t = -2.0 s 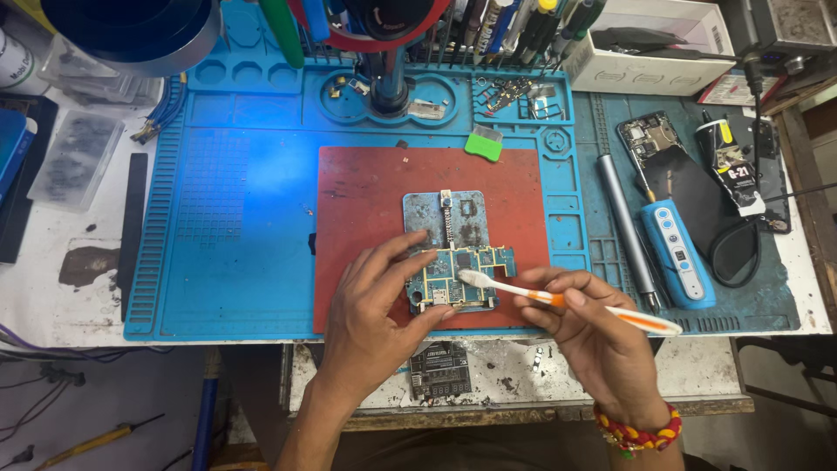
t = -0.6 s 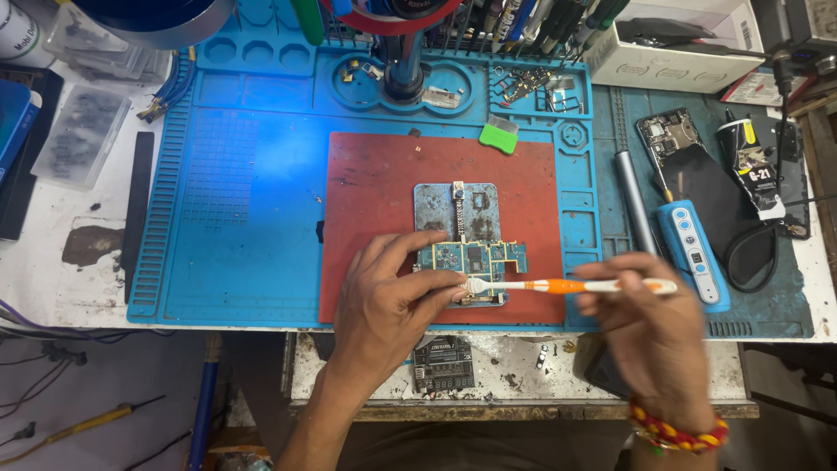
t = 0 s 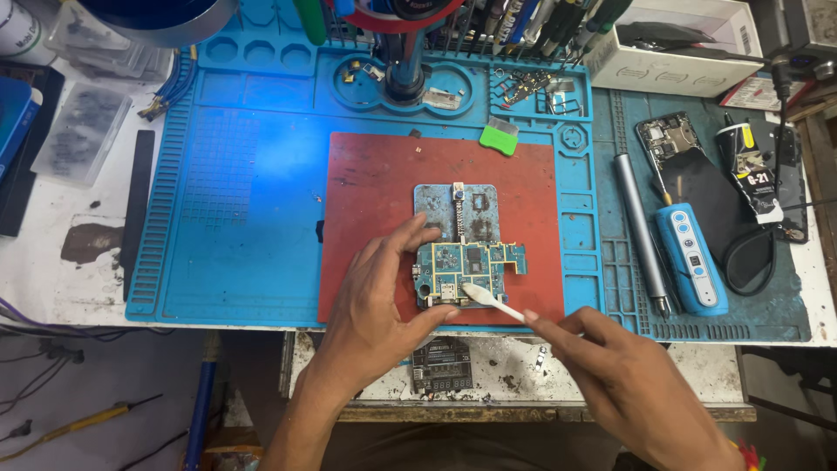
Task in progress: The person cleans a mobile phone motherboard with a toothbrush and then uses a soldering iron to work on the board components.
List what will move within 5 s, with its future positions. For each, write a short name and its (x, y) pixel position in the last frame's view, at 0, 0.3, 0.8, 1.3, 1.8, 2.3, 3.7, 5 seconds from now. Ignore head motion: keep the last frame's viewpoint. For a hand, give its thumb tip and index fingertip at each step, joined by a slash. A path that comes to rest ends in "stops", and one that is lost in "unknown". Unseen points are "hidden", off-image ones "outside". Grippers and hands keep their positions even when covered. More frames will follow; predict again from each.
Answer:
white and orange toothbrush: (505, 309) (493, 298) (470, 284) (482, 294) (474, 287) (473, 286) (480, 291) (510, 287)
left hand: (455, 315)/(418, 215) (450, 304)/(416, 212) (452, 306)/(415, 215) (450, 304)/(407, 204) (450, 305)/(405, 205) (449, 304)/(405, 204) (448, 309)/(407, 208) (444, 312)/(410, 208)
right hand: (560, 364)/(524, 308) (541, 363)/(508, 303) (498, 356)/(488, 304) (528, 369)/(505, 302) (511, 353)/(493, 297) (508, 353)/(496, 294) (534, 350)/(503, 290) (566, 306)/(531, 273)

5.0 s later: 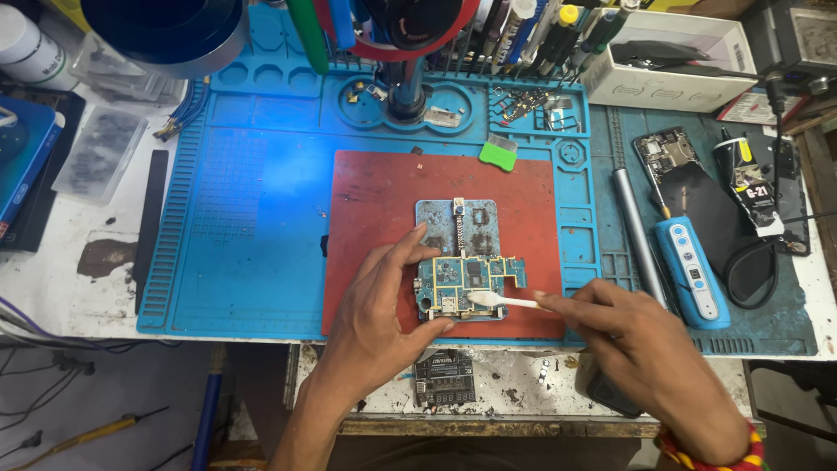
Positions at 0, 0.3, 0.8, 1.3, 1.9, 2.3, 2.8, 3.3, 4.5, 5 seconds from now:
white and orange toothbrush: (515, 302) (519, 302) (497, 301) (514, 300) (512, 299) (500, 300) (511, 293) (509, 297) (487, 297) (510, 291)
left hand: (450, 325)/(419, 225) (449, 326)/(420, 226) (452, 328)/(421, 225) (455, 325)/(427, 222) (454, 324)/(425, 225) (456, 327)/(425, 226) (451, 326)/(422, 227) (450, 330)/(429, 234) (443, 333)/(425, 270) (446, 325)/(417, 250)
right hand: (570, 322)/(536, 289) (585, 323)/(543, 291) (568, 332)/(522, 300) (583, 331)/(540, 295) (587, 329)/(537, 294) (579, 331)/(525, 296) (583, 322)/(534, 287) (584, 326)/(532, 291) (561, 336)/(510, 297) (575, 314)/(530, 278)

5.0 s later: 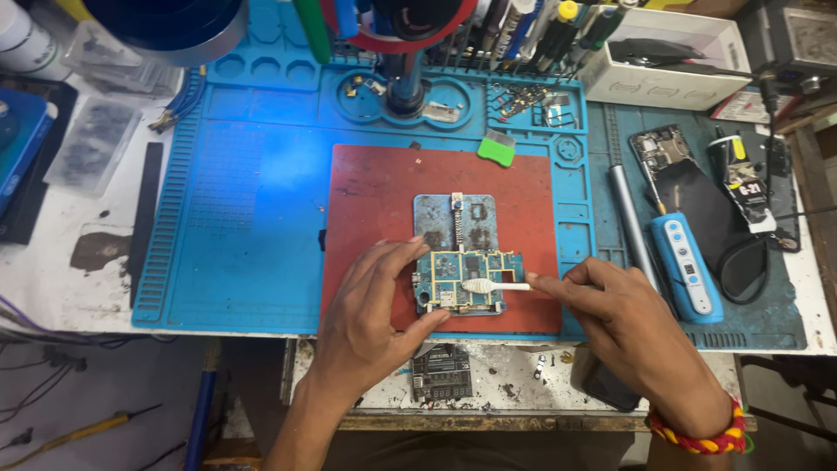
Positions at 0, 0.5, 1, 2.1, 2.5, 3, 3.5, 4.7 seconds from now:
white and orange toothbrush: (509, 285) (504, 300) (505, 294) (514, 294) (502, 296) (510, 299) (491, 295) (493, 292)
right hand: (573, 308)/(529, 272) (542, 316)/(528, 291) (537, 301)/(542, 295) (539, 298)/(543, 289) (528, 303)/(534, 294) (536, 305)/(539, 295) (523, 307)/(527, 299) (523, 305)/(529, 298)

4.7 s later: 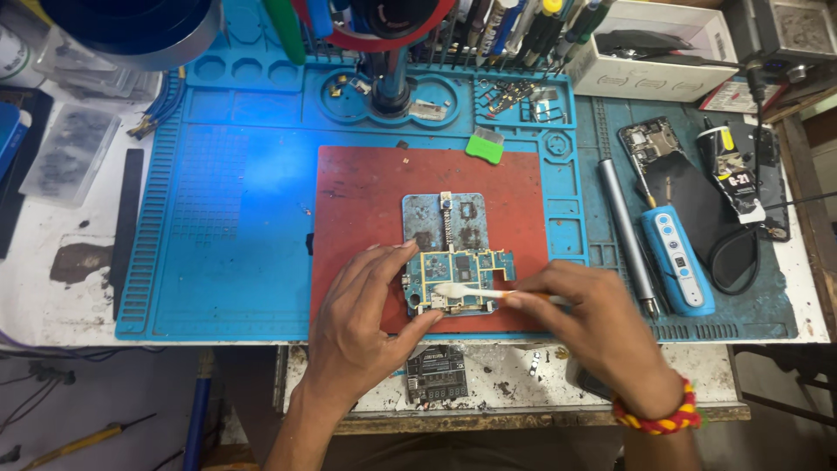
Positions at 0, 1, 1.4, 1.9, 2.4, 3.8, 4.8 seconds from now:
white and orange toothbrush: (485, 292) (503, 298) (508, 297) (500, 295) (498, 302) (517, 281) (498, 285)
right hand: (516, 304)/(522, 296) (531, 306)/(534, 298) (537, 303)/(536, 297) (532, 305)/(534, 300) (528, 312)/(528, 304) (543, 291)/(551, 286) (530, 315)/(524, 283)

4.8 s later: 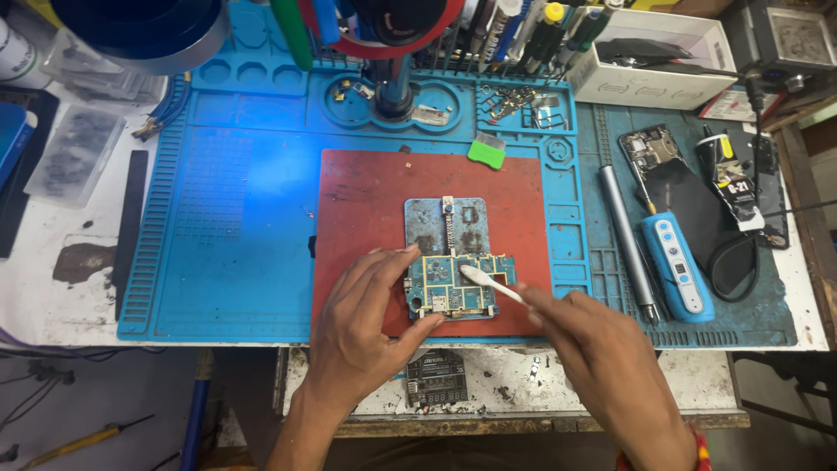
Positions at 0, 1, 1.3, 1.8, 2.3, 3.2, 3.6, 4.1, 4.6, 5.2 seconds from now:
white and orange toothbrush: (501, 288) (478, 300) (477, 296) (464, 283) (473, 300) (480, 287) (482, 295) (480, 297) (489, 292) (488, 281)
right hand: (533, 319)/(527, 287) (504, 385)/(497, 305) (504, 383)/(498, 303) (492, 363)/(484, 293) (505, 384)/(495, 309) (511, 364)/(499, 294) (499, 369)/(500, 300) (489, 374)/(496, 306) (509, 372)/(512, 299) (504, 353)/(510, 284)

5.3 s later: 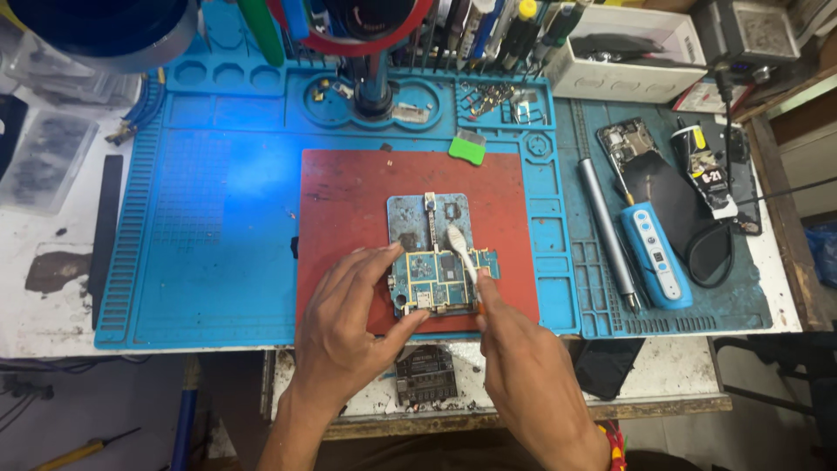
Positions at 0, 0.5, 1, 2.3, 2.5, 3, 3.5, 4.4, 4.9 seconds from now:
white and orange toothbrush: (467, 262) (463, 248) (458, 267) (436, 298) (431, 285) (434, 300) (426, 288) (424, 288) (449, 294)
right hand: (480, 327)/(485, 270) (479, 315)/(477, 261) (475, 342)/(473, 282) (479, 390)/(449, 303) (469, 369)/(448, 293) (487, 391)/(449, 307) (465, 364)/(442, 293) (458, 363)/(441, 299) (518, 366)/(470, 298)

